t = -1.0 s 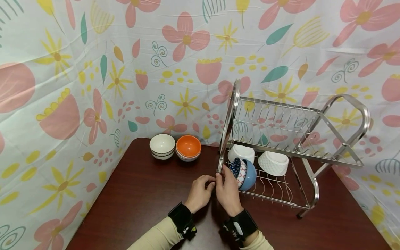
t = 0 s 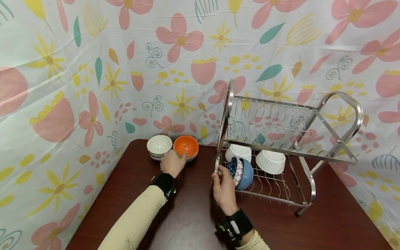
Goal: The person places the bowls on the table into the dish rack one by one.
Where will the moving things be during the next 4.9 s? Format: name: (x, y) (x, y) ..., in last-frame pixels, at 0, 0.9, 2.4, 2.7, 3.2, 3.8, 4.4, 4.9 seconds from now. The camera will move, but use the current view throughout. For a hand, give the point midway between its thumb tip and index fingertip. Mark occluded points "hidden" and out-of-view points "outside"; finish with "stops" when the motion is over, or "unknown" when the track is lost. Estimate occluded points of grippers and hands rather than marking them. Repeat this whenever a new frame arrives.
orange bowl: (186, 147) (189, 149) (191, 151) (194, 152) (196, 158) (204, 167) (209, 170) (229, 167)
left hand: (188, 158) (186, 155) (186, 151) (188, 150) (189, 156) (197, 164) (202, 166) (215, 172)
right hand: (221, 169) (222, 170) (221, 170) (221, 170) (223, 167) (227, 167) (228, 172) (248, 169)

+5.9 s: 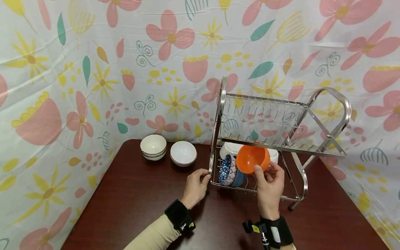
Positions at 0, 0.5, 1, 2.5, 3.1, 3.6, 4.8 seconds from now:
orange bowl: (252, 159) (260, 162) (252, 169) (249, 173) stops
right hand: (269, 164) (266, 166) (258, 171) (257, 171) (239, 170) (221, 168) (217, 169)

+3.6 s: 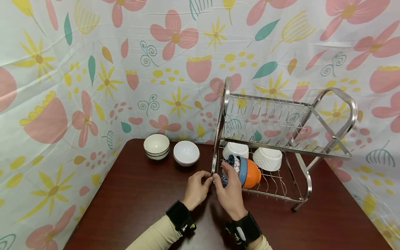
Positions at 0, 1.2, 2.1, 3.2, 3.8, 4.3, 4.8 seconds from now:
left hand: (218, 177) (213, 178) (184, 157) (179, 156) (180, 152) (182, 151) (184, 156)

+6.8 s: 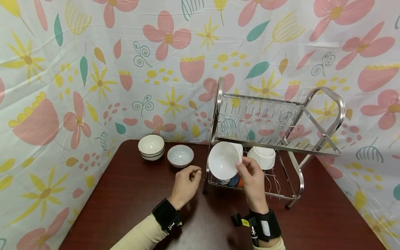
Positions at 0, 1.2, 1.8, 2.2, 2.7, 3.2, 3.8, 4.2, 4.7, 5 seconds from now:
plain white bowl: (224, 160) (262, 160) (257, 166) (255, 170) (256, 171) (256, 170) (257, 173) stops
left hand: (207, 171) (214, 173) (214, 173) (214, 173) (214, 173) (214, 173) (214, 174) (214, 176) (212, 178) (202, 174)
right hand: (244, 161) (267, 160) (264, 165) (263, 167) (265, 168) (263, 162) (245, 159) (219, 167) (216, 168) (215, 169)

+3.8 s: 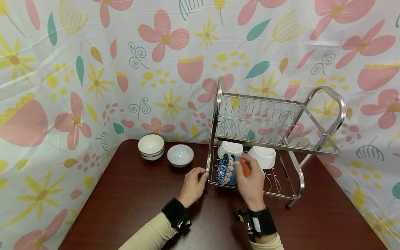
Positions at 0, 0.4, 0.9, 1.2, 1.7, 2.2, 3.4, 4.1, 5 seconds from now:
pale blue patterned bowl with red rim: (180, 156) (180, 156) (180, 156) (180, 156) (180, 156) (180, 156) (181, 158) (188, 159) (195, 165)
left hand: (214, 174) (213, 176) (211, 178) (201, 174) (184, 166) (182, 164) (182, 167) (186, 166) (190, 167)
right hand: (245, 159) (219, 167) (215, 168) (215, 169) (214, 169) (214, 170) (214, 170) (213, 168) (216, 167)

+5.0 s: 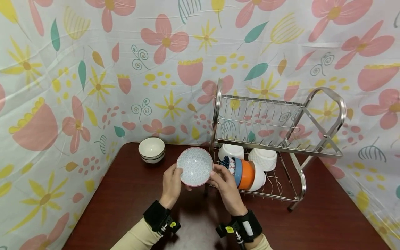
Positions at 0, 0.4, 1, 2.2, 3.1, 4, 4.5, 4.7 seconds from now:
pale blue patterned bowl with red rim: (195, 167) (199, 167) (215, 166) (246, 167) (269, 164) (262, 170) (264, 171) (264, 172)
left hand: (190, 169) (194, 170) (202, 172) (213, 177) stops
right hand: (216, 169) (219, 169) (237, 165) (260, 164) (274, 164) (271, 168) stops

